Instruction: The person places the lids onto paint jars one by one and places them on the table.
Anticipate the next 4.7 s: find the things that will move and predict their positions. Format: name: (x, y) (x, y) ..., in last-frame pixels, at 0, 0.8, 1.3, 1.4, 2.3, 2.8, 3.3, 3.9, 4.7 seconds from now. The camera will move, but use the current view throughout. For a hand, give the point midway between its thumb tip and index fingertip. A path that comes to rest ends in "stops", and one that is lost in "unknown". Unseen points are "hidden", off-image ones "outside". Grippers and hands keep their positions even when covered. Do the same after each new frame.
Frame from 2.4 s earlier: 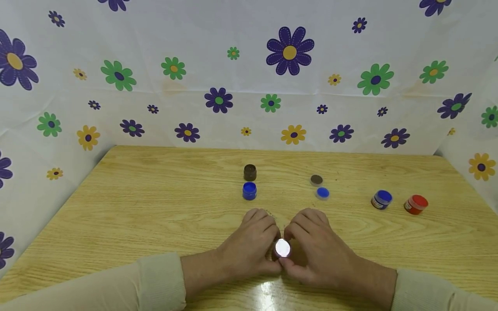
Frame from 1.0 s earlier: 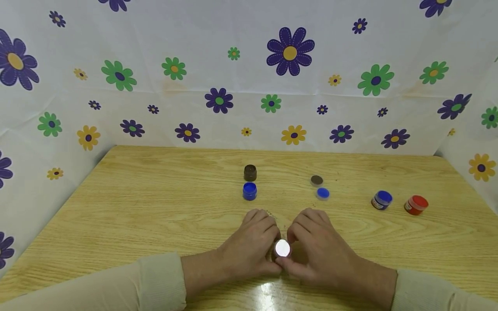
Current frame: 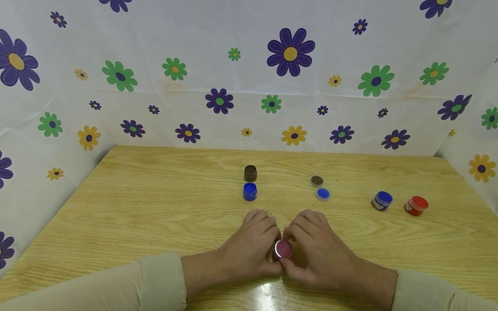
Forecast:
dark red paint jar: (280, 251) (280, 251) (295, 248) (302, 246) (343, 209) (352, 198) hidden hidden (352, 198)
dark red jar lid: (283, 249) (283, 248) (296, 244) (302, 241) (345, 204) (354, 193) hidden hidden (353, 193)
blue paint jar: (250, 192) (250, 192) (250, 192) (250, 192) (250, 192) (250, 192) (250, 192) (249, 193) (262, 238)
blue jar lid: (323, 194) (323, 194) (323, 194) (323, 194) (323, 194) (323, 194) (323, 194) (324, 196) (302, 241)
left hand: (271, 247) (271, 248) (262, 243) (257, 239) (234, 200) (239, 197) (241, 194) (240, 195) (252, 238)
right hand: (274, 243) (272, 243) (283, 241) (289, 237) (330, 203) (336, 191) (316, 191) (312, 195) (289, 238)

